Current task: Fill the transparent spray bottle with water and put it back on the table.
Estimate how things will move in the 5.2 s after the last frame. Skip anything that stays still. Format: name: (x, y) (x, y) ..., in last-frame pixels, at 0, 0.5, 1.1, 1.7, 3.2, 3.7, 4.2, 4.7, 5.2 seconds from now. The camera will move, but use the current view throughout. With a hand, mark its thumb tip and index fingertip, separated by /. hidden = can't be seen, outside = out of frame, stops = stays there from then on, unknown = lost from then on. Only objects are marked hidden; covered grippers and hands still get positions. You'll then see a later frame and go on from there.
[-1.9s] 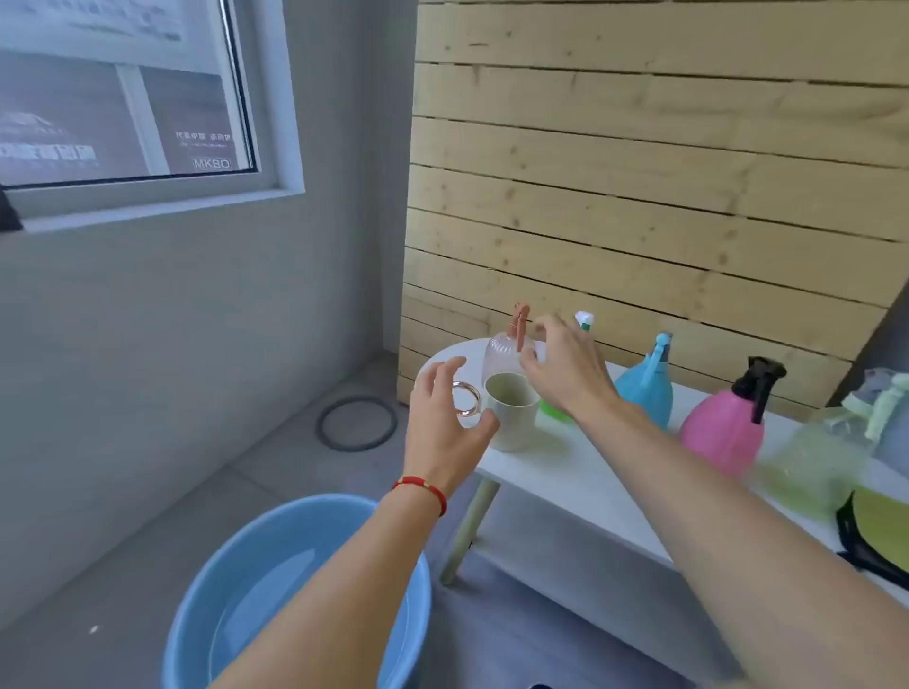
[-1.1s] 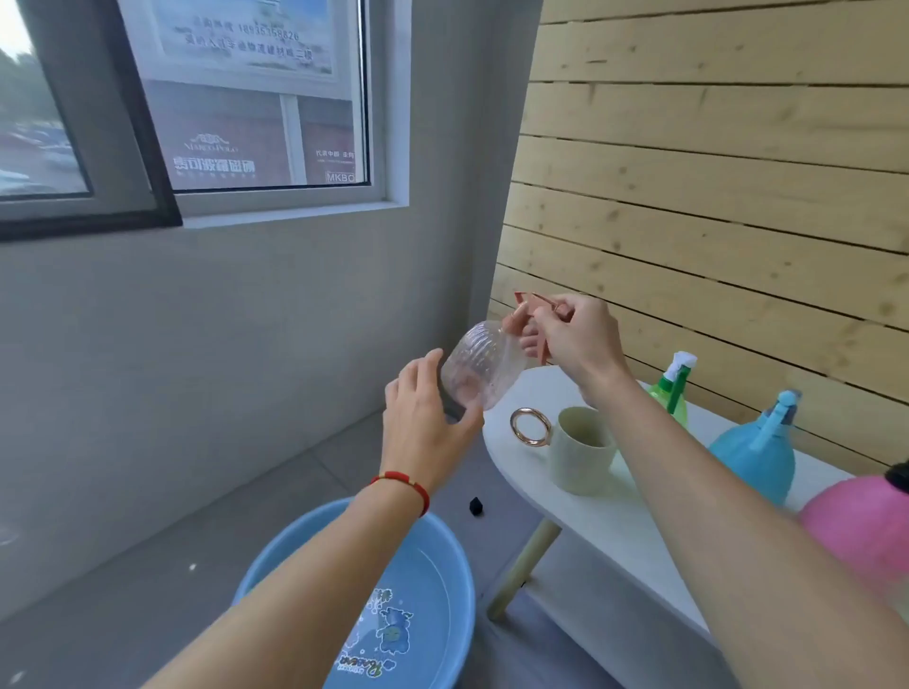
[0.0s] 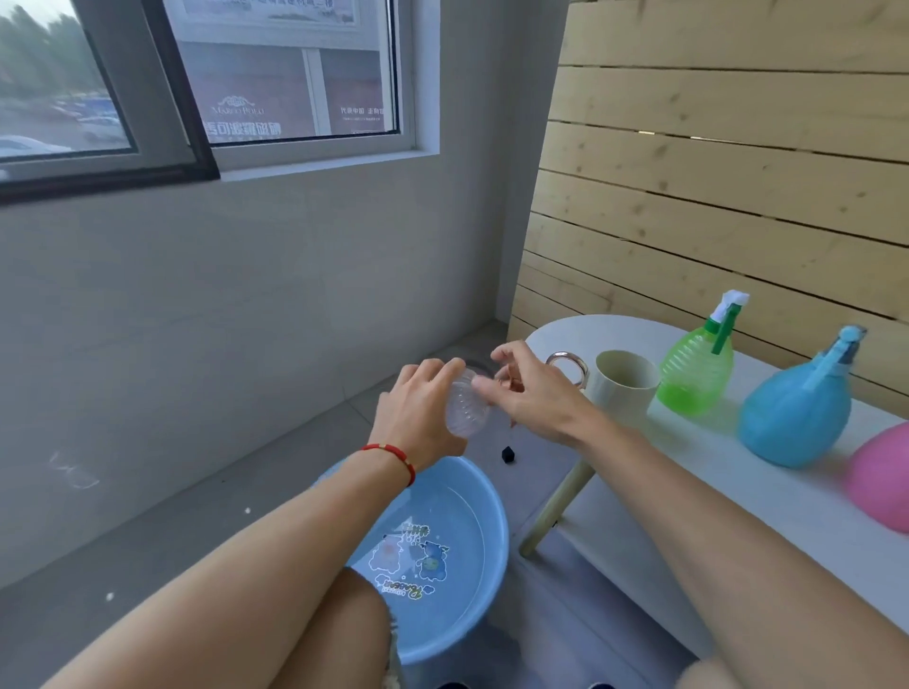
transparent ribbed spray bottle: (466, 405) (465, 408) (527, 437) (556, 456) (352, 447) (344, 493) (332, 508) (322, 490) (354, 469)
salmon-pink spray head with tube: (507, 381) (511, 390) (725, 469) (815, 545) (775, 514) hidden hidden hidden hidden
cream mug with ring handle: (621, 388) (621, 388) (621, 388) (621, 388) (418, 401) (439, 508) (417, 545) (397, 478) (410, 409)
left hand: (464, 443)/(460, 369) (467, 441)/(459, 365) (532, 477)/(528, 404) (562, 498)/(553, 414) (372, 467)/(341, 423) (354, 516)/(349, 456) (339, 528)/(338, 469) (330, 516)/(328, 458) (365, 489)/(363, 431)
right hand: (474, 383)/(491, 373) (491, 396)/(499, 386) (687, 463)/(688, 452) (782, 484)/(809, 485) (444, 396)/(448, 424) (448, 525)/(457, 516) (439, 567)/(430, 560) (433, 483)/(438, 502) (439, 400)/(468, 418)

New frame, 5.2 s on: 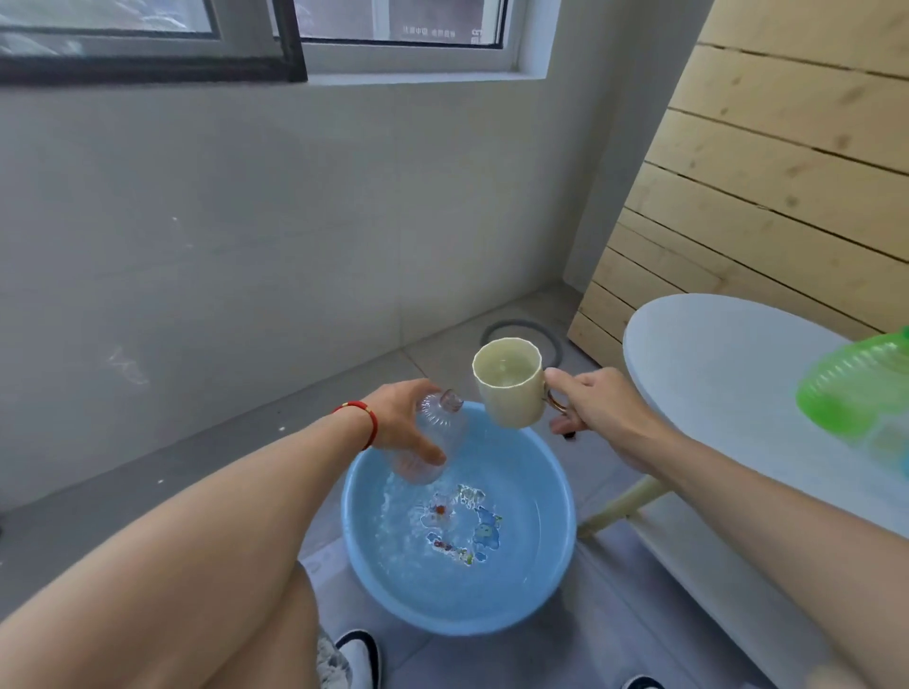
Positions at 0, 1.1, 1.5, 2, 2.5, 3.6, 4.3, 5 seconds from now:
transparent ribbed spray bottle: (432, 433) (444, 444) (437, 447) (436, 449) (438, 449) (434, 452) (432, 450) (427, 458)
cream mug with ring handle: (510, 381) (515, 382) (515, 380) (515, 375) (516, 369) (509, 359) (501, 363) (505, 482)
left hand: (444, 458)/(441, 392) (453, 468)/(453, 399) (447, 469)/(451, 401) (449, 472)/(452, 406) (453, 473)/(457, 407) (449, 477)/(453, 415) (447, 472)/(449, 413) (443, 480)/(442, 422)
right hand: (545, 376)/(582, 402) (547, 366)/(582, 404) (550, 365)/(588, 396) (545, 363)/(584, 396) (543, 359)/(579, 390) (528, 364)/(558, 386) (523, 366)/(547, 395) (516, 516)/(507, 518)

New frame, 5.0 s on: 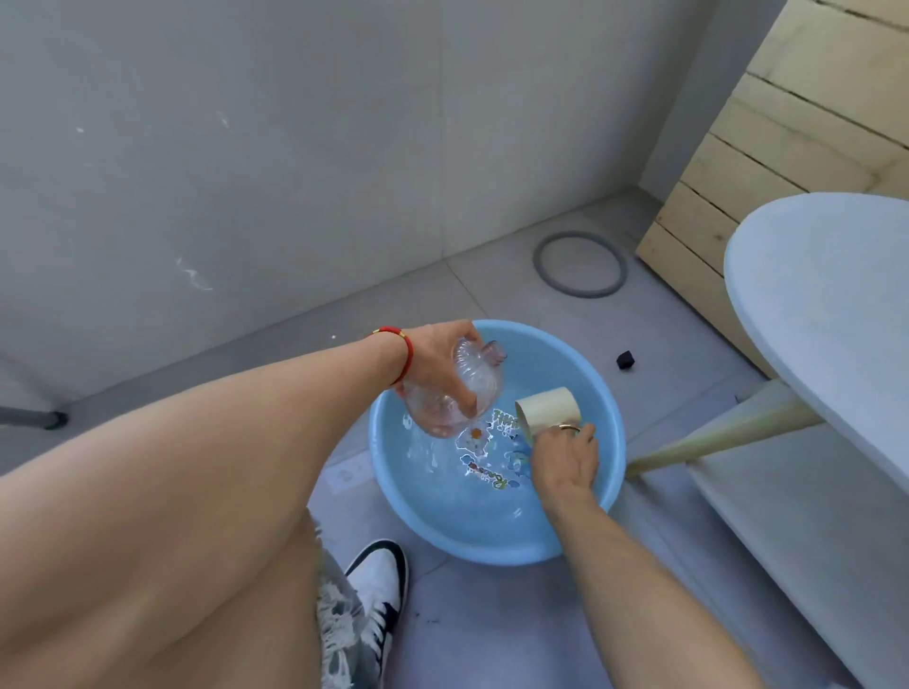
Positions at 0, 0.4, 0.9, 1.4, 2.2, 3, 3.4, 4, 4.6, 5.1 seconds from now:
transparent ribbed spray bottle: (459, 385) (456, 386) (439, 370) (464, 349) (473, 357) (472, 361) (471, 367) (472, 367) (472, 366) (481, 363)
cream mug with ring handle: (547, 413) (508, 444) (510, 382) (551, 282) (559, 293) (567, 283) (568, 283) (565, 278) (563, 273) (562, 262)
left hand: (475, 411)/(479, 345) (470, 409)/(476, 347) (458, 400)/(462, 327) (487, 378)/(477, 306) (497, 388)/(483, 313) (492, 393)/(484, 318) (489, 398)/(485, 324) (490, 398)/(487, 325) (491, 397)/(489, 323) (499, 392)/(495, 318)
right hand: (556, 451)/(546, 452) (524, 469)/(512, 466) (544, 401)/(540, 429) (607, 297)/(625, 325) (607, 292)/(649, 323) (617, 281)/(647, 321) (616, 276)/(640, 319) (607, 271)/(630, 309) (601, 267)/(623, 302) (597, 268)/(619, 301)

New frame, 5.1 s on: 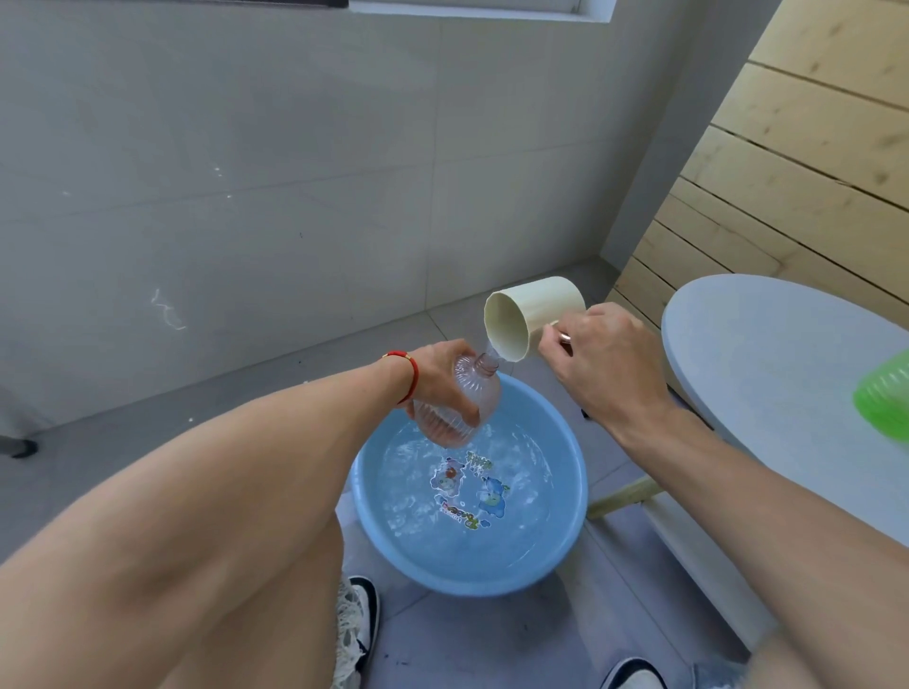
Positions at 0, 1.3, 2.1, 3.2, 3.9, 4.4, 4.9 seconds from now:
transparent ribbed spray bottle: (462, 399) (429, 394) (432, 386) (456, 402) (453, 404) (442, 400) (435, 399)
cream mug with ring handle: (531, 315) (522, 459) (510, 401) (533, 332) (530, 330) (528, 365) (512, 362)
left hand: (477, 424)/(475, 361) (453, 419)/(442, 371) (461, 408)/(447, 353) (472, 431)/(472, 368) (470, 432)/(472, 368) (458, 425)/(457, 364) (452, 424)/(452, 363)
right hand: (558, 321)/(576, 349) (535, 488)/(528, 482) (546, 415)/(547, 431) (572, 337)/(602, 359) (570, 335)/(599, 363) (556, 364)/(575, 392) (572, 416)/(555, 423)

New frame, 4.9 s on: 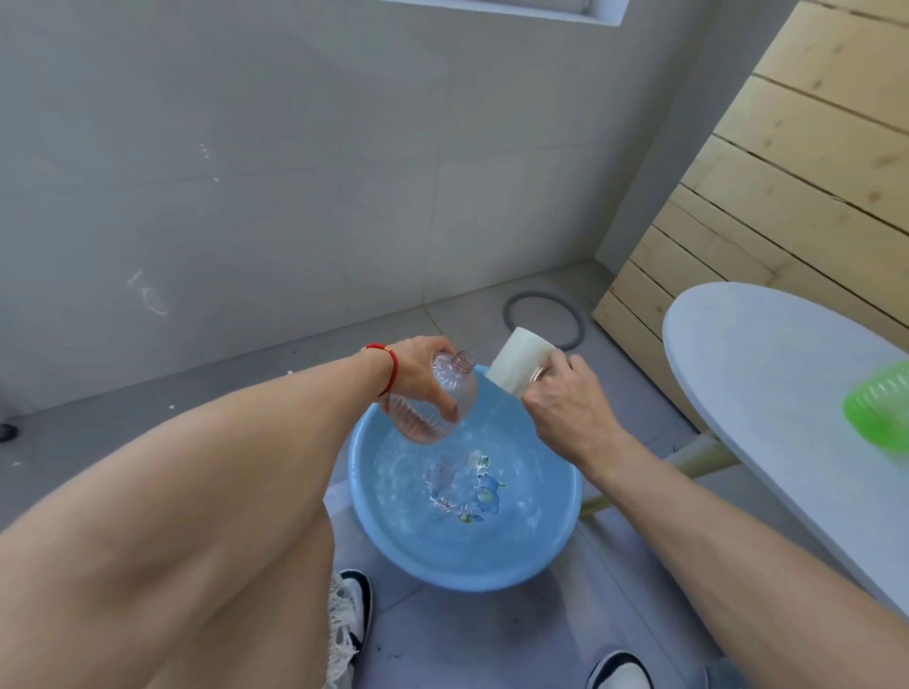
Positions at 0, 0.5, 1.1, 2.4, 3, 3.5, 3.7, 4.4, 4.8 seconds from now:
transparent ribbed spray bottle: (439, 395) (463, 388) (536, 395) (562, 412) (539, 412) (556, 414) (539, 407) (495, 387) (509, 387)
salmon-pink spray head with tube: hidden outside outside (891, 459) (790, 415) (621, 389) (599, 381) (548, 349) (563, 360)
cream mug with ring handle: (520, 361) (569, 367) (798, 392) (801, 384) stops
left hand: (456, 420)/(456, 360) (490, 401)/(484, 346) (566, 416)/(555, 359) (592, 436)/(587, 374) (565, 441)/(570, 376) (579, 450)/(585, 377) (555, 439)/(569, 367) (510, 416)/(515, 350) (525, 417)/(530, 350)
right hand: (574, 416)/(558, 422) (612, 376)/(599, 407) (850, 419)/(820, 467) (826, 458)/(866, 432) (767, 413)/(785, 400) (626, 394)/(609, 366) (598, 404)/(603, 368) (521, 369)/(547, 375) (529, 364)/(553, 365)

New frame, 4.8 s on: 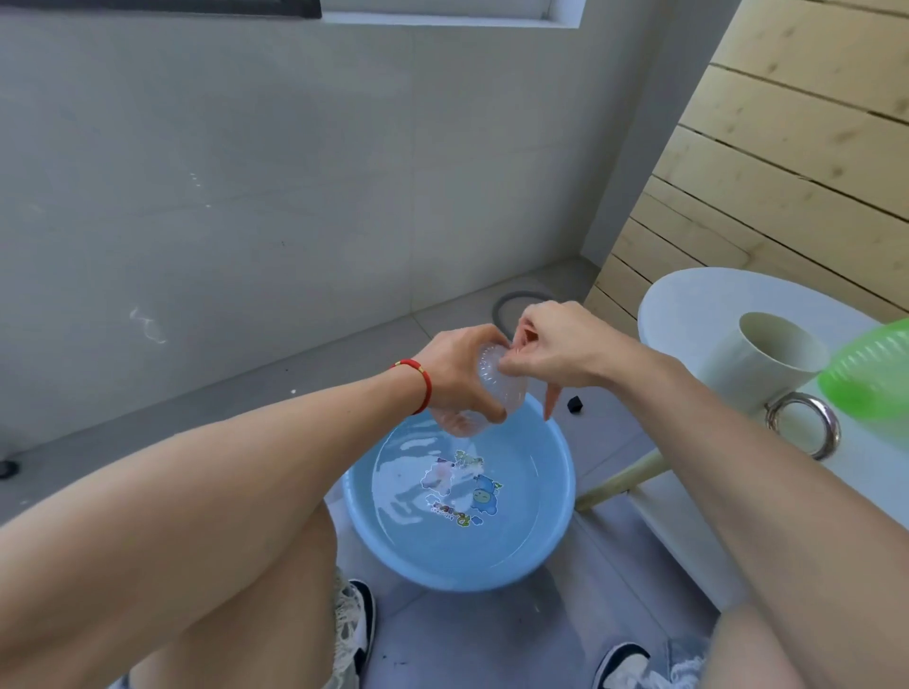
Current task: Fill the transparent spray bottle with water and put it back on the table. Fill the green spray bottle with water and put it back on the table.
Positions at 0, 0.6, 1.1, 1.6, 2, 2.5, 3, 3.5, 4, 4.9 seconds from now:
transparent ribbed spray bottle: (487, 386) (488, 383) (484, 382) (516, 349) (725, 225) (809, 300) (813, 318) stops
salmon-pink spray head with tube: (531, 355) (535, 358) (534, 357) (541, 265) (790, 108) (876, 227) (866, 253) (898, 248) stops
green spray bottle: (868, 372) (868, 372) (868, 372) (868, 372) (868, 372) (868, 372) (868, 372) (880, 368) outside (512, 354)
left hand: (503, 414)/(506, 348) (501, 415)/(505, 346) (491, 415)/(500, 350) (545, 350)/(523, 304) (774, 215)/(729, 169) (858, 303)/(805, 249) (827, 322)/(814, 267) (801, 280)/(847, 257) outside (507, 392)/(521, 318)
right hand: (500, 362)/(526, 361) (503, 366)/(533, 364) (508, 361)/(521, 376) (636, 272)/(603, 324) (786, 340)/(759, 383) outside outside outside outside (552, 324)/(564, 331)

